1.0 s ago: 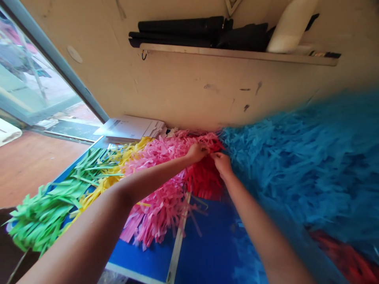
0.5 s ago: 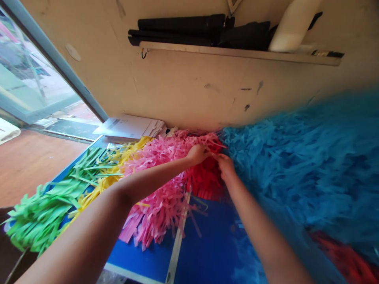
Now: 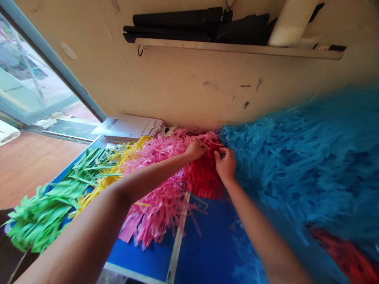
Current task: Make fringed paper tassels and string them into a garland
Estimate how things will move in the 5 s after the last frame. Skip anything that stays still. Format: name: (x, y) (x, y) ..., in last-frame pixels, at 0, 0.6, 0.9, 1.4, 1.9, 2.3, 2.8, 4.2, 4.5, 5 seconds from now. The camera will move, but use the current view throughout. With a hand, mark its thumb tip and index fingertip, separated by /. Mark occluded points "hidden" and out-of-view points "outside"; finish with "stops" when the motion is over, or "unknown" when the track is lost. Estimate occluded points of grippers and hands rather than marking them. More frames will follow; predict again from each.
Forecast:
red fringed paper sheet: (207, 166) (206, 167) (206, 167) (205, 166) (205, 167) (206, 166) (200, 166) (184, 253) (210, 254) (208, 260)
left hand: (207, 148)/(209, 151) (208, 149)/(209, 151) (204, 149)/(206, 151) (203, 147)/(205, 144) (207, 149)/(207, 149) (201, 144)/(203, 142) (197, 145)/(199, 138) (174, 273)/(186, 255) (205, 278)/(211, 262) (208, 282)/(212, 260)
right hand: (214, 152)/(216, 152) (209, 152)/(211, 156) (211, 152)/(213, 157) (212, 150)/(208, 154) (207, 152)/(210, 157) (213, 153)/(215, 160) (206, 158)/(202, 155) (208, 250)/(213, 225) outside outside/(225, 269)

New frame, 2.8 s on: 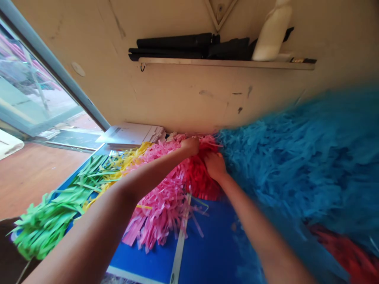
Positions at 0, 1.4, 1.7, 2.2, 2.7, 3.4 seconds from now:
red fringed paper sheet: (200, 169) (186, 249) (212, 254) (210, 259) (210, 254) (210, 259)
left hand: (196, 148)/(198, 141) (177, 269)/(188, 252) (208, 278)/(213, 262) (211, 283)/(214, 261) (185, 241)/(194, 230) (195, 274)/(205, 271)
right hand: (206, 160)/(201, 158) (209, 244)/(213, 222) outside/(263, 282) outside/(226, 265) outside/(229, 283) outside/(219, 276)

